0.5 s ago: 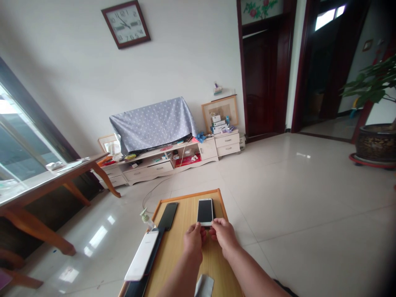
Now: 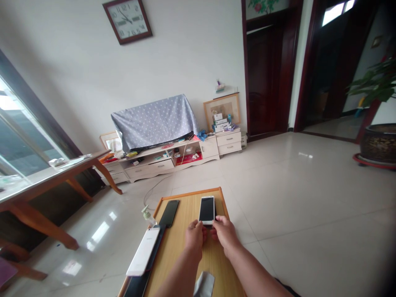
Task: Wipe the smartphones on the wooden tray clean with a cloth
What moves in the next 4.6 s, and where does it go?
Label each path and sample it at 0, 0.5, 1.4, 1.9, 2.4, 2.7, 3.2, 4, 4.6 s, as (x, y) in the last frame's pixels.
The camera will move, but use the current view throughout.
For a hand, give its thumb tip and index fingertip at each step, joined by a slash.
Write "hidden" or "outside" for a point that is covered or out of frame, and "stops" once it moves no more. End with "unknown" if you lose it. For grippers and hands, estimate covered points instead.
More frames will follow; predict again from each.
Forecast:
black smartphone: (137, 285) (137, 285) (137, 285) (137, 285) (137, 285) (137, 285) (137, 285) outside (134, 296)
left hand: (203, 217)/(205, 222) (205, 220)/(207, 222) (206, 219)/(207, 226) (204, 222)/(200, 219) (204, 221)/(201, 217) (205, 221)/(201, 218) (201, 223)/(199, 222) (143, 293)/(132, 278) outside/(131, 289)
right hand: (211, 220)/(214, 217) (212, 221)/(214, 214) (211, 222)/(215, 215) (212, 223)/(218, 217) (211, 225)/(215, 218) (211, 225)/(215, 218) (212, 224)/(214, 220) (197, 251)/(197, 252) (198, 254)/(198, 257)

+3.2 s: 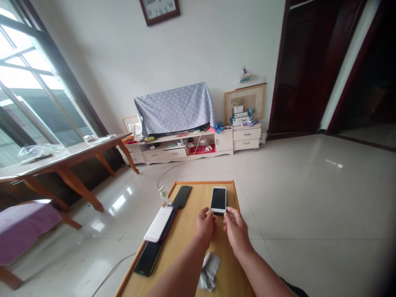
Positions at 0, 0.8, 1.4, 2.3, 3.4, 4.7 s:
black smartphone: (148, 258) (143, 267) (144, 262) (137, 283) (165, 265) (188, 257)
light grey cleaning cloth: (209, 271) (209, 271) (209, 271) (209, 271) (206, 271) (202, 251)
left hand: (213, 209)/(210, 208) (158, 254)/(150, 241) (153, 261)/(149, 250) (139, 268)/(152, 264) (171, 256)/(172, 246) (193, 267)/(189, 248)
right hand: (226, 212)/(227, 209) (209, 231)/(207, 233) (210, 234)/(208, 237) (209, 240)/(208, 239) (201, 271)/(200, 259) (203, 255)/(197, 259)

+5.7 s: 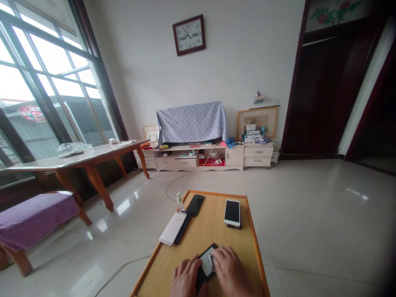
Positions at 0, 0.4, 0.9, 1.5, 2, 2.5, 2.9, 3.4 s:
black smartphone: (207, 264) (203, 270) (198, 282) (194, 292) (199, 282) (198, 291) (201, 295) outside
light grey cleaning cloth: (213, 258) (210, 260) (208, 274) (209, 283) (218, 283) (218, 284) (219, 286) (218, 288)
left hand: (200, 291)/(203, 263) outside/(199, 270) outside/(189, 275) outside/(186, 293) outside/(189, 291) (179, 282)/(184, 296) outside/(189, 286) outside/(190, 293)
right hand: (218, 258)/(212, 256) (215, 270)/(209, 262) (205, 289)/(204, 269) (209, 296)/(205, 282) (225, 287)/(218, 279) (226, 289)/(218, 278) (227, 290)/(219, 279) (227, 293)/(220, 283)

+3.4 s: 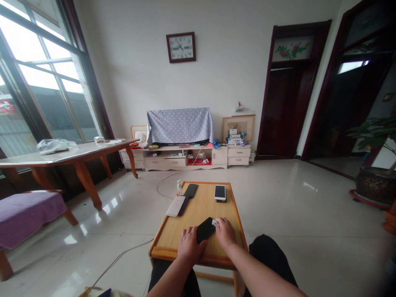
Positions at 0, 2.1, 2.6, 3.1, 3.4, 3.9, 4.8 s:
black smartphone: (205, 230) hidden hidden (196, 207) stops
light grey cleaning cloth: (215, 223) (207, 203) (203, 204) (199, 204) stops
right hand: (220, 224)/(215, 222) (210, 202)/(208, 203) (202, 210)/(199, 207) (196, 209)/(197, 206) stops

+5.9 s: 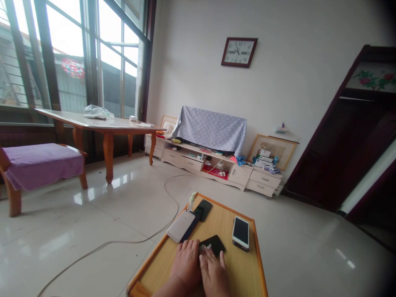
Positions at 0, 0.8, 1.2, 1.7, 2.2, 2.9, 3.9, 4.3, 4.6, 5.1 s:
light grey cleaning cloth: (206, 249) (216, 243) (215, 242) (216, 243) (215, 242) (205, 244) (203, 241) (200, 242) (215, 237) (215, 240)
left hand: (201, 258)/(200, 244) (204, 263)/(202, 247) (204, 266)/(200, 244) (202, 270)/(198, 248) (202, 268)/(198, 250) (202, 261)/(197, 252) (204, 263)/(198, 251) (201, 259)/(199, 250) (202, 268)/(197, 250) (203, 267)/(198, 251)
right hand: (201, 258)/(199, 248) (213, 249)/(210, 242) (212, 249)/(211, 241) (212, 249)/(211, 242) (212, 249)/(209, 243) (202, 251)/(198, 245) (201, 248)/(198, 243) (199, 251)/(197, 243) (211, 242)/(210, 237) (210, 247)/(209, 241)

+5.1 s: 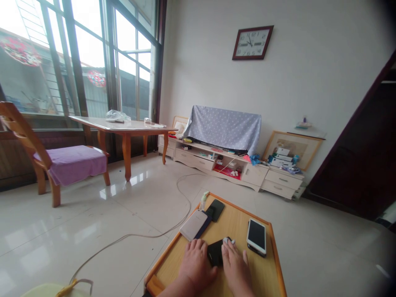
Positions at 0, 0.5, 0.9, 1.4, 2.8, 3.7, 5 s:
light grey cleaning cloth: (228, 242) (222, 245) (215, 253) (215, 255) (219, 257) (237, 253) (234, 252)
left hand: (216, 268)/(211, 252) (216, 265)/(211, 252) (212, 261)/(210, 250) (211, 262)/(210, 250) (216, 266)/(210, 251) stops
right hand: (224, 249)/(222, 242) (218, 253)/(216, 246) (210, 264)/(206, 255) (210, 267)/(206, 258) (215, 268)/(211, 261) (234, 259)/(232, 252) (230, 260)/(229, 252)

